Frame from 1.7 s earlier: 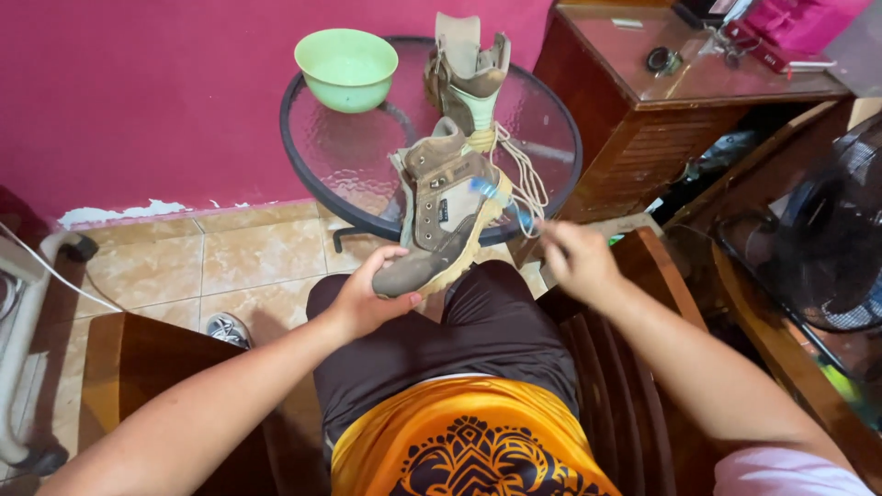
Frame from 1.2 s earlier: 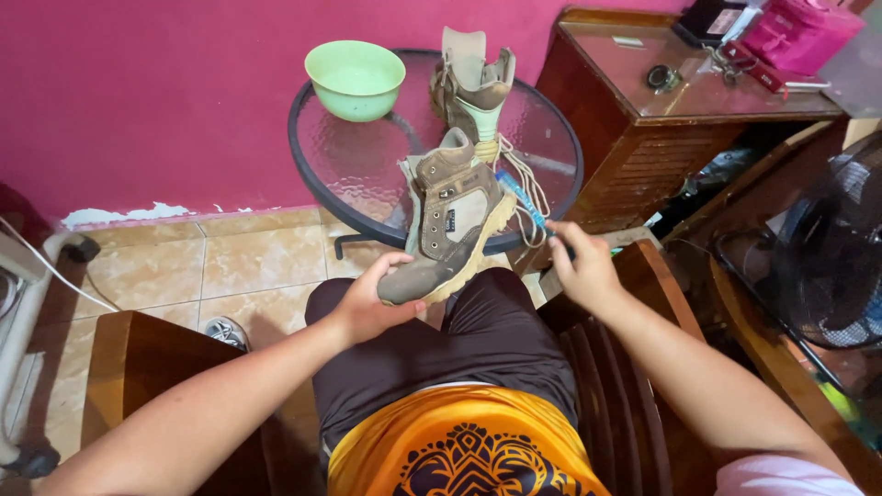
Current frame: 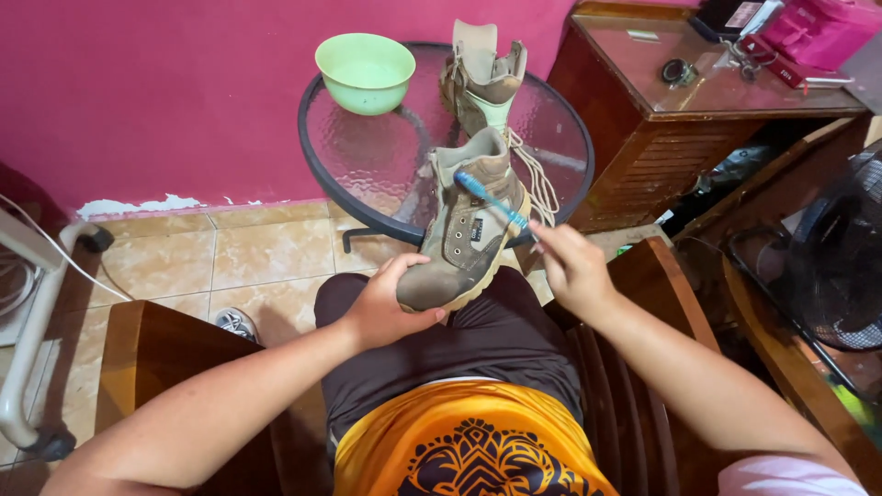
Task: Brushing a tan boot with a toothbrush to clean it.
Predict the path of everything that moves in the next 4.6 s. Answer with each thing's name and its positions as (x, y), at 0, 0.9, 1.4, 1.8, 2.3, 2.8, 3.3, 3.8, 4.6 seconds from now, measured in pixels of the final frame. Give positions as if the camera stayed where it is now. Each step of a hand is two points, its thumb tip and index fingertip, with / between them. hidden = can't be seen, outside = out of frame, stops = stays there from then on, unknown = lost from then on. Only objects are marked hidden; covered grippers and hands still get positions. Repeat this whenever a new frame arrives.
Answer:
tan boot: (466, 231) (461, 226) (464, 232) (465, 229) (458, 225) (457, 222) (455, 222) (455, 219) (452, 215)
blue toothbrush: (502, 211) (530, 194) (531, 191) (542, 190) (536, 200) (523, 210) (547, 207) stops
left hand: (445, 315)/(429, 259) (444, 308)/(427, 256) (443, 317)/(428, 261) (438, 313)/(426, 257) (434, 306)/(422, 256) (432, 299)/(421, 255) (425, 296)/(418, 256) (424, 294)/(418, 254) (421, 285)/(414, 249)
right hand: (540, 246)/(528, 228) (555, 228)/(547, 209) (561, 233)/(551, 213) (568, 221)/(557, 202) (564, 232)/(555, 213) (555, 244)/(544, 226) (569, 233)/(560, 217) (574, 228)/(564, 213) (577, 235)/(566, 221)

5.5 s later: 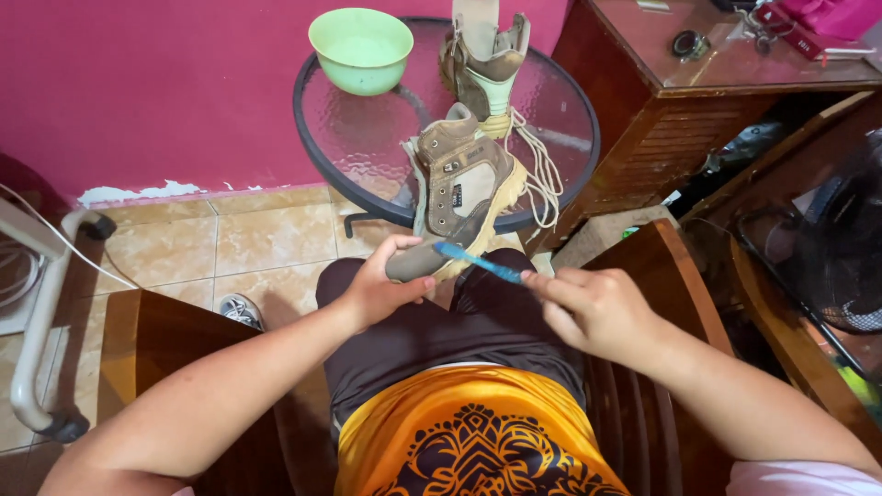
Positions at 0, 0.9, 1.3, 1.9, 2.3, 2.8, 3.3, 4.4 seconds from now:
tan boot: (458, 201) (468, 213) (472, 219) (474, 220) (475, 222) (469, 211) (468, 215) (464, 207)
blue toothbrush: (488, 266) (460, 293) (467, 271) (466, 266) (467, 263) (447, 305) (475, 264) (471, 274)
left hand: (434, 282)/(421, 243) (444, 302)/(427, 248) (446, 306)/(430, 246) (450, 310)/(422, 240) (451, 309)/(424, 239) (444, 299)/(420, 242) stops
right hand: (543, 298)/(528, 288) (521, 312)/(502, 305) (521, 298)/(504, 284) (517, 306)/(500, 286) (516, 292)/(498, 279) (508, 332)/(486, 313) (528, 294)/(512, 280) (533, 302)/(512, 292)

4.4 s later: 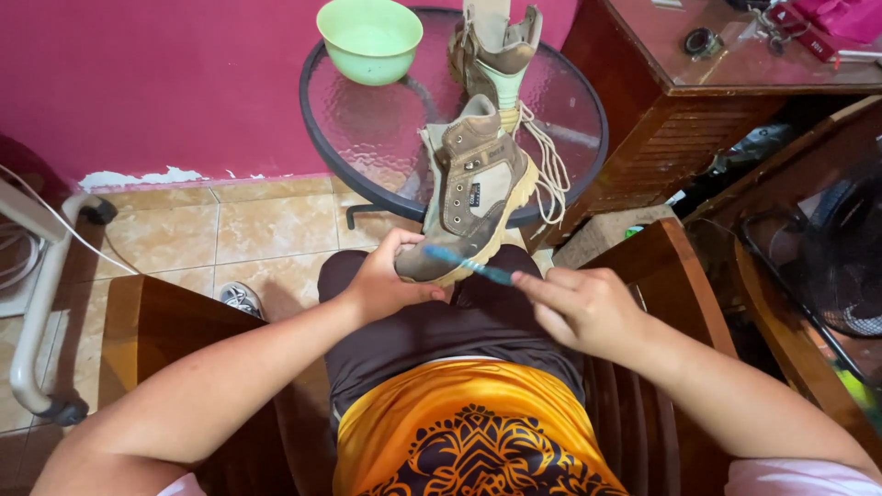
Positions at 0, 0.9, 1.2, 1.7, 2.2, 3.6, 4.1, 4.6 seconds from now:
blue toothbrush: (475, 267) (536, 199) (537, 194) (511, 205) (491, 236) (559, 192) (550, 198) (556, 191)
left hand: (445, 295)/(422, 240) (435, 272)/(417, 228) (435, 267)/(417, 229) (438, 273)/(418, 230) (439, 280)/(419, 230) (417, 254)/(408, 222) stops
right hand: (538, 296)/(516, 286) (571, 236)/(558, 219) (577, 227)/(564, 210) (561, 242)/(543, 226) (543, 257)/(524, 242) (584, 223)/(580, 208) (581, 227)/(574, 211) (586, 224)/(586, 208)

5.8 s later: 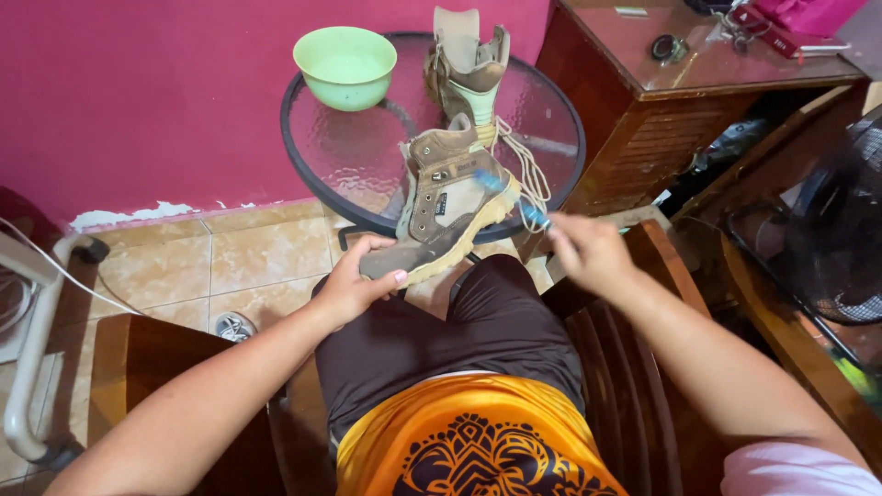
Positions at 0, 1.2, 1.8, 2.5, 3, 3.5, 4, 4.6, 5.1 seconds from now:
blue toothbrush: (522, 205) (519, 204) (500, 224) (514, 207) (472, 258) (476, 250) (477, 248) (501, 223) (520, 210)
right hand: (549, 233)/(540, 220) (549, 240)/(543, 223) (539, 247)/(533, 233) (546, 241)/(541, 226) (518, 280)/(509, 266) (522, 273)/(511, 257) (523, 271)/(514, 256) (542, 245)/(534, 230) (557, 229)/(551, 217)

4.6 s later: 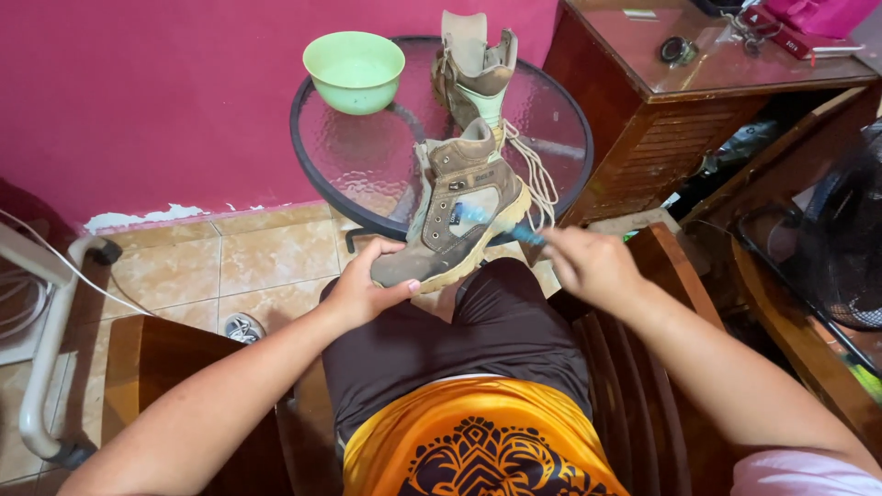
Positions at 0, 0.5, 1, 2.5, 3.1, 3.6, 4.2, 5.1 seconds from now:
blue toothbrush: (507, 227) (526, 214) (547, 196) (558, 198) (542, 210) (512, 227) (514, 221) (517, 219)
right hand: (548, 249)/(540, 234) (563, 234)/(556, 221) (578, 220)/(572, 209) (585, 220)/(580, 210) (573, 231)/(567, 219) (564, 247)/(544, 231) (559, 247)/(547, 233) (568, 241)/(552, 228)

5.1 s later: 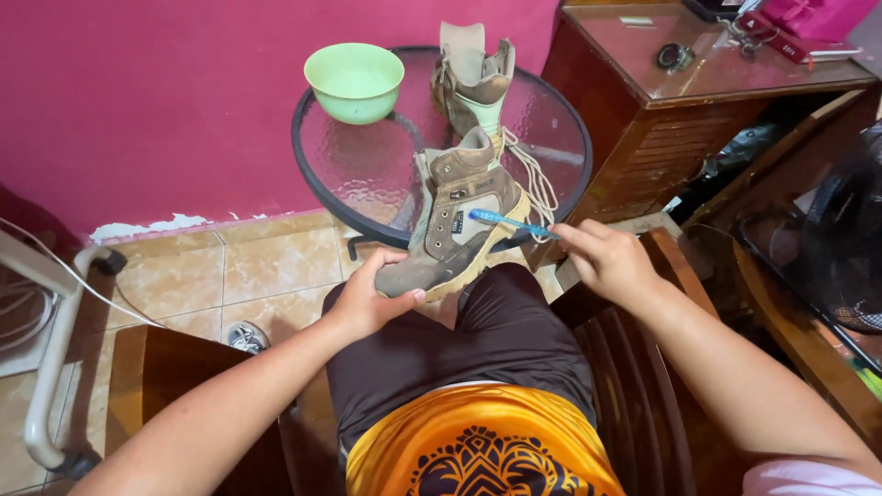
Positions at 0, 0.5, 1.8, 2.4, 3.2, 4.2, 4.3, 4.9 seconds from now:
blue toothbrush: (518, 225) (509, 232) (507, 234) (517, 220) (513, 222) (516, 218) (514, 222) (500, 246)
right hand: (570, 245)/(554, 232) (569, 245)/(551, 235) (567, 248)/(551, 238) (573, 245)/(555, 233) (569, 246)/(550, 231) (566, 245)/(555, 233) (558, 249)/(550, 237) (541, 261)/(535, 254)

